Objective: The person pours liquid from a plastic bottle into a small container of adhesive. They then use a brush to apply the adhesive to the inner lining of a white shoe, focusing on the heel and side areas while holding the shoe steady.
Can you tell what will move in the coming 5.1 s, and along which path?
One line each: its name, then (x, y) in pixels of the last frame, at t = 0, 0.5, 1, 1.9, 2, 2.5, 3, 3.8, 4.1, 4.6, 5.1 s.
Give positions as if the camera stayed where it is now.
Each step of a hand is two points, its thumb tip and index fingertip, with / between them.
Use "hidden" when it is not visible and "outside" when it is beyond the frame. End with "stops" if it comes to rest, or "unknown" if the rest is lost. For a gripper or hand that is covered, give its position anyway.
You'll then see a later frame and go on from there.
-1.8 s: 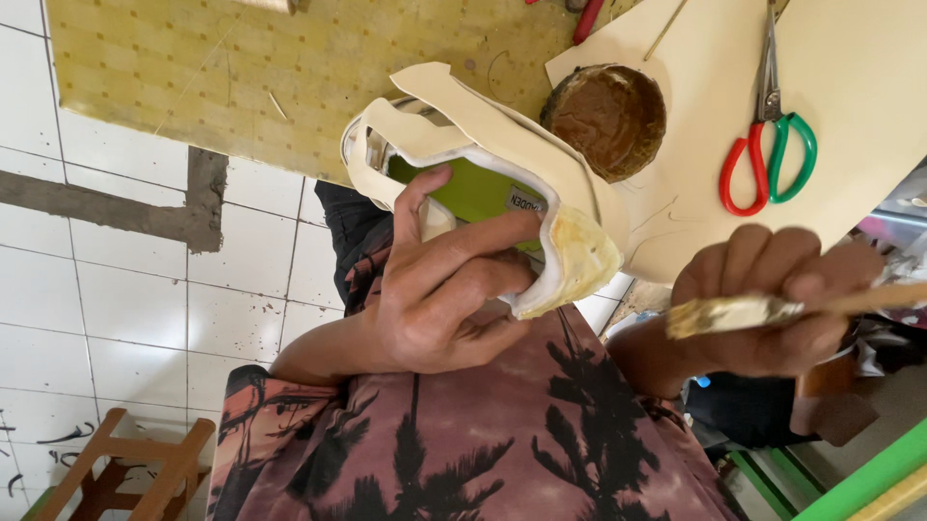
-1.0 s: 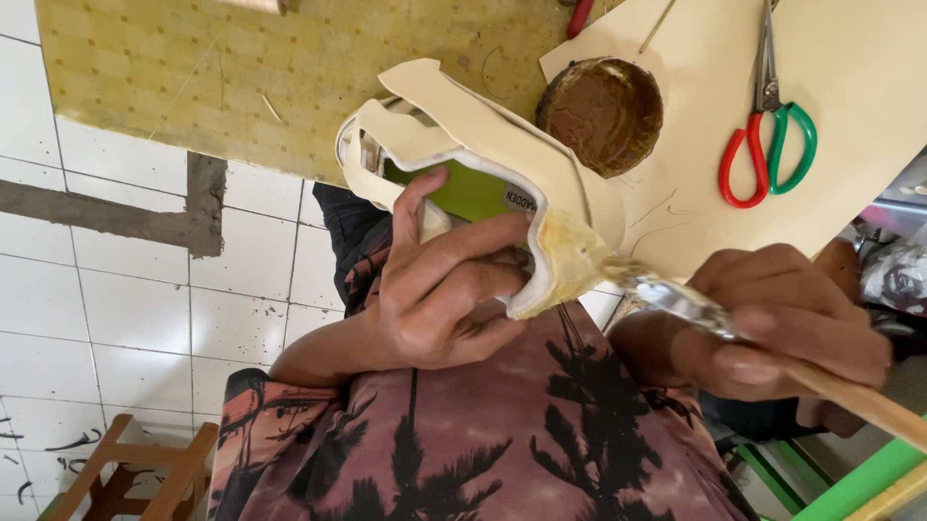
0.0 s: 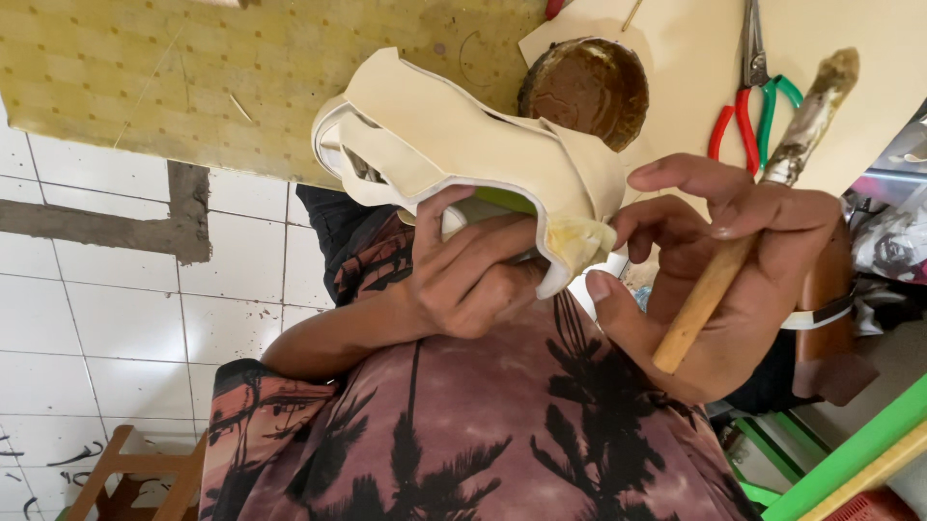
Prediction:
cream-white shoe with green last: (475, 162) (478, 162) (481, 161) (479, 178) (475, 180) (460, 178) (461, 174) (462, 175) (469, 173) stops
wooden-handled glue brush: (756, 210) (767, 193) (754, 183) (800, 162) (850, 169) (806, 334) (748, 350) (760, 385) (731, 417) (725, 418) (691, 423)
left hand: (537, 256)/(511, 280) (555, 250)/(529, 272) (556, 252)/(532, 276) (547, 281)/(509, 300) (538, 287)/(502, 305) (506, 286)/(475, 302) (513, 290)/(478, 300) (515, 295)/(479, 301) (522, 288)/(483, 298) (527, 285)/(489, 295) (532, 288)/(491, 293)
right hand: (599, 276)/(733, 243) (606, 248)/(733, 218) (611, 246)/(728, 205) (650, 228)/(785, 169) (740, 210)/(830, 165) (869, 359)/(805, 309) (695, 336)/(687, 306) (701, 364)/(684, 344) (668, 392)/(666, 360) (681, 399)/(681, 369) (652, 410)/(651, 384)

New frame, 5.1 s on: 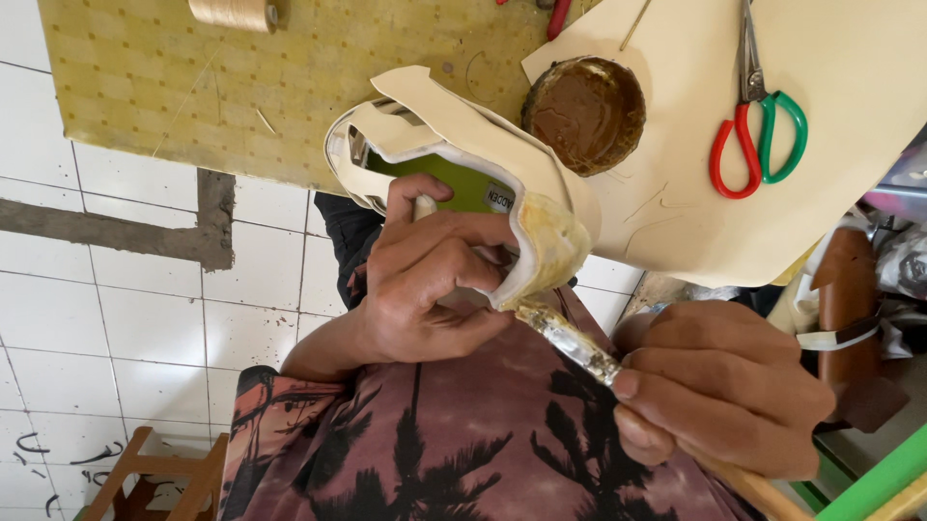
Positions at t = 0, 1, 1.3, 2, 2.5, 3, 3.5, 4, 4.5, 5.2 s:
cream-white shoe with green last: (468, 178) (472, 187) (471, 190) (468, 193) (452, 203) (452, 203) (453, 206) stops
wooden-handled glue brush: (666, 415) (752, 374) (754, 373) (798, 308) (688, 112) (754, 144) (801, 203) (722, 309) (709, 371) (714, 382)
left hand: (520, 287)/(482, 291) (510, 300)/(477, 298) (500, 295)/(470, 296) (493, 305)/(461, 301) (462, 317)/(417, 323) (469, 333)/(432, 319) (476, 319)/(442, 319) (474, 325)/(436, 325) (476, 320)/(440, 326) (484, 330)/(448, 327)
right hand: (629, 402)/(631, 379) (713, 353)/(704, 331) (734, 372)/(714, 351) (780, 316)/(769, 301) (631, 99)/(634, 105) (730, 109)/(713, 135) (834, 199)/(779, 205) (670, 326)/(674, 288) (648, 377)/(654, 340) (644, 385)/(662, 346)

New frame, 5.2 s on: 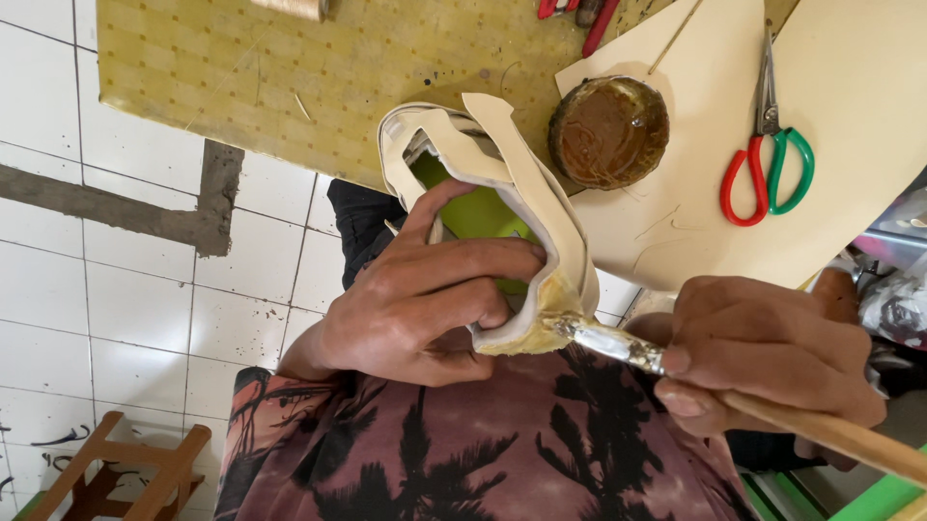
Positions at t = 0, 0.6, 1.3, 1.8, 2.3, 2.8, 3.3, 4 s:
wooden-handled glue brush: (736, 397) (732, 397) (725, 432) (751, 405) (748, 392) (741, 392) (723, 427) (750, 394)
left hand: (515, 331)/(484, 325) (515, 329)/(486, 326) (525, 337)/(490, 328) (520, 329)/(491, 328) (512, 322)/(488, 327) (524, 334)/(493, 329) (526, 344)/(501, 332) (532, 349)/(507, 332)
right hand: (666, 395)/(687, 360) (668, 401)/(689, 369) (665, 399)/(678, 386) (698, 397)/(706, 373) (688, 394)/(684, 359) (676, 387)/(688, 363) (659, 403)/(674, 387) (697, 387)/(706, 373)

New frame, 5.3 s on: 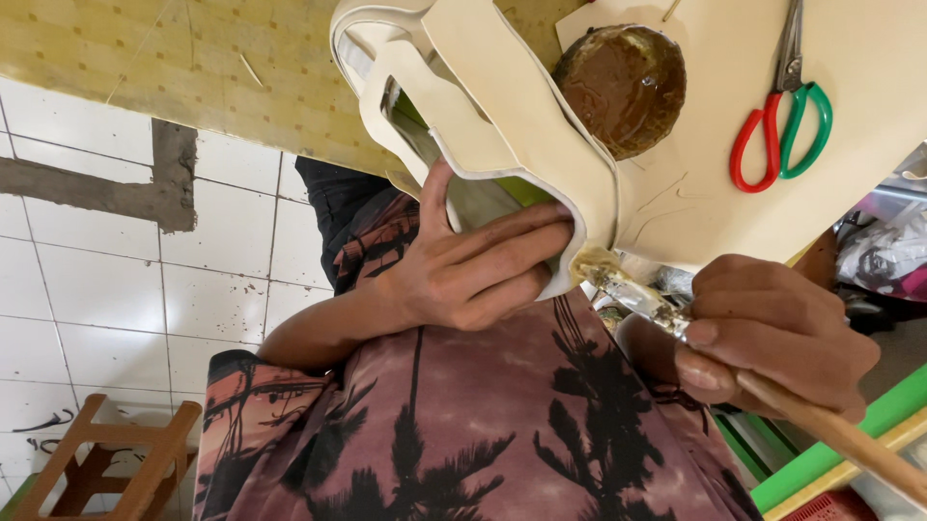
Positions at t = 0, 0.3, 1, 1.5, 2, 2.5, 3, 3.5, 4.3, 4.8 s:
cream-white shoe with green last: (485, 142) (486, 140) (487, 139) (488, 141) (487, 143) (487, 143) (490, 145) (491, 144) (495, 141) (518, 139)
wooden-handled glue brush: (746, 373) (746, 377) (757, 382) (755, 379) (768, 359) (759, 359) (773, 368) (753, 399) (758, 409) (771, 391)
left hand: (545, 254)/(527, 279) (547, 255)/(524, 282) (549, 257)/(527, 277) (548, 253)/(529, 280) (544, 257)/(522, 285) (548, 268)/(523, 286) (546, 268)/(524, 288) (553, 271)/(530, 286) (562, 272)/(527, 290) (600, 301)/(538, 293)
right hand: (689, 346)/(704, 325) (686, 349)/(704, 325) (701, 369)/(710, 347) (692, 354)/(715, 332) (716, 340)/(738, 322) (698, 343)/(717, 323) (722, 347)/(734, 336) (683, 389)/(705, 359) (676, 392)/(704, 368) (700, 377)/(719, 356)

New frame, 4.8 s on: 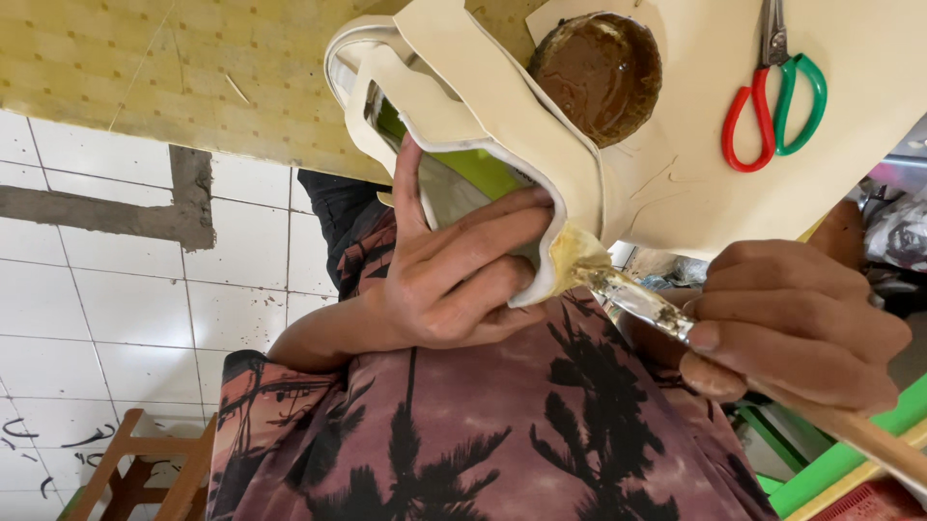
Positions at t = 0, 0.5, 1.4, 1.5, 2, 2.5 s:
cream-white shoe with green last: (475, 137) (495, 121) (512, 95) stops
wooden-handled glue brush: (750, 373) (730, 403) (733, 364) (731, 368) (698, 371) (701, 376)
left hand: (564, 290)/(509, 287) (578, 251)/(529, 255) (579, 209)/(570, 185) (576, 205)/(571, 179) (566, 204)/(559, 188) (570, 208)/(557, 190)
right hand: (680, 363)/(697, 341) (675, 395)/(698, 364) (696, 335)/(736, 340) (698, 352)/(742, 346) (660, 356)/(683, 338) (671, 360)/(701, 347)

